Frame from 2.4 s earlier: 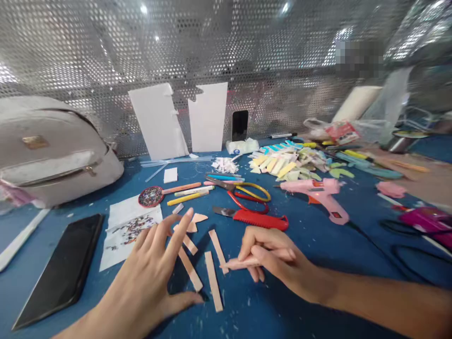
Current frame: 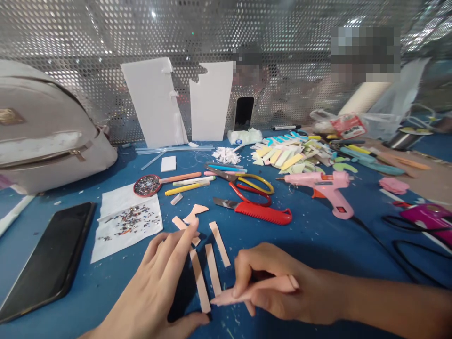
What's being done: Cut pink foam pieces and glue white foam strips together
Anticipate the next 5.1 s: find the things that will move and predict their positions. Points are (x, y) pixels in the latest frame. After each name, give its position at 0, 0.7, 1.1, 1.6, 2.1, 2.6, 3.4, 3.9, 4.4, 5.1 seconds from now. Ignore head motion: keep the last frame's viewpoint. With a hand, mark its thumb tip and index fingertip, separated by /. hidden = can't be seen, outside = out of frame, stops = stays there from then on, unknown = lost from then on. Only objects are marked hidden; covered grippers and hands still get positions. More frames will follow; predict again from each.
pink marker pen: (256, 291) (222, 297) (234, 288) (251, 277) (259, 277) (261, 278) (270, 328) (252, 304) (216, 317) (212, 320)
pink foam strip: (200, 281) (201, 278) (200, 277) (207, 292) (183, 260) (179, 247) (179, 252) (176, 237) stops
pink foam strip: (213, 269) (213, 269) (213, 269) (213, 269) (213, 269) (213, 269) (213, 269) (209, 266) (209, 267) (207, 257)
left hand: (194, 296)/(195, 226) (203, 306)/(193, 238) (202, 304)/(196, 238) (212, 333)/(196, 238) (181, 269)/(176, 212) (192, 244)/(183, 191) (190, 237)/(182, 189) (190, 235)/(179, 187) stops
right hand: (248, 300)/(242, 301) (233, 309)/(233, 315) unknown

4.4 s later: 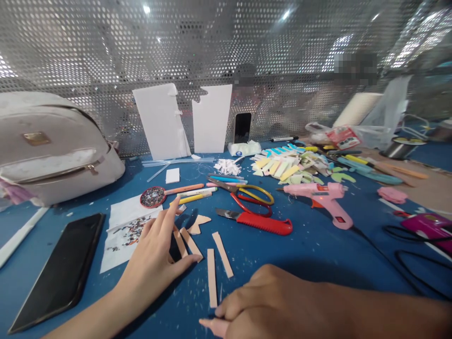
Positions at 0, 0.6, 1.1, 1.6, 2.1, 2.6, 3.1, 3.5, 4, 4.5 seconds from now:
pink marker pen: (219, 327) (216, 330) (238, 307) (260, 293) (270, 274) (267, 294) (250, 301) (252, 306) (252, 303) (259, 322)
pink foam strip: (212, 278) (210, 268) (210, 256) (210, 248) stops
pink foam strip: (191, 244) (191, 244) (191, 244) (191, 244) (195, 256) (202, 279) (211, 310) stops
left hand: (192, 245)/(181, 198) (194, 246)/(181, 198) (195, 246)/(182, 197) (200, 259)/(185, 196) (197, 262)/(188, 208) unknown
right hand: outside outside outside/(217, 313) (247, 307)/(229, 292) (259, 278)/(241, 279) (253, 284)/(256, 293) (233, 297)/(244, 306) (239, 312)/(243, 317) (239, 304)/(246, 313) (239, 309)/(248, 318)

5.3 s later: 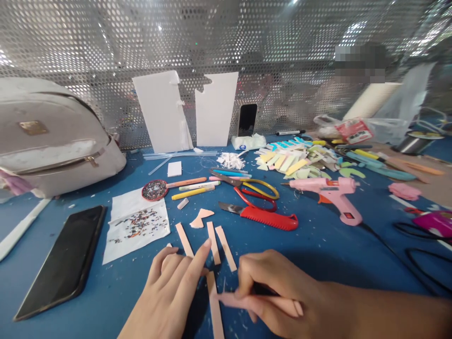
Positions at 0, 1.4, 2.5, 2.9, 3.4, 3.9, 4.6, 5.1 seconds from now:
pink marker pen: (260, 304) (276, 302) (280, 304) (281, 300) (276, 292) stops
pink foam strip: (215, 305) (139, 282) (159, 279) stops
bow-shaped pink foam piece: (201, 218) (201, 218) (201, 218) (200, 220) (194, 229) (196, 225) stops
left hand: (219, 326)/(206, 242) (128, 286)/(117, 233) (196, 225)/(205, 201) (194, 222)/(209, 188) (186, 236)/(196, 193) (188, 234)/(203, 188) (196, 238)/(200, 215) (196, 227)/(195, 214)
right hand: (250, 307)/(256, 318) (266, 287)/(266, 302) (271, 291)/(263, 303) (274, 284)/(266, 297) (271, 273)/(263, 288) (267, 272)/(262, 289) stops

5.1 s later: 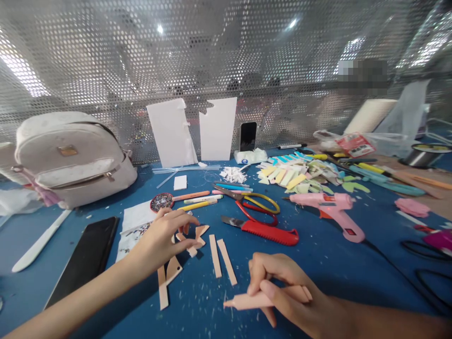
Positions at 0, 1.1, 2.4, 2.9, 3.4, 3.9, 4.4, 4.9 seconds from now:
pink marker pen: (268, 299) (269, 300) (260, 315) (266, 312) (274, 327) (272, 324) (276, 321) (274, 312)
bow-shaped pink foam piece: (201, 234) (200, 233) (221, 333) (221, 333) (223, 328) (226, 321) (227, 320) (232, 315)
left hand: (199, 239)/(198, 227) (197, 238)/(211, 202) (199, 336)/(202, 327) outside/(214, 287) outside/(207, 270) (200, 332)/(214, 262) outside/(223, 263) (208, 325)/(228, 258)
right hand: (259, 279)/(259, 300) (258, 279)/(259, 299) (246, 303)/(254, 321) (251, 298)/(261, 318) (261, 315)/(270, 331) (260, 313)/(270, 331) (261, 308)/(277, 328) (259, 297)/(271, 316)

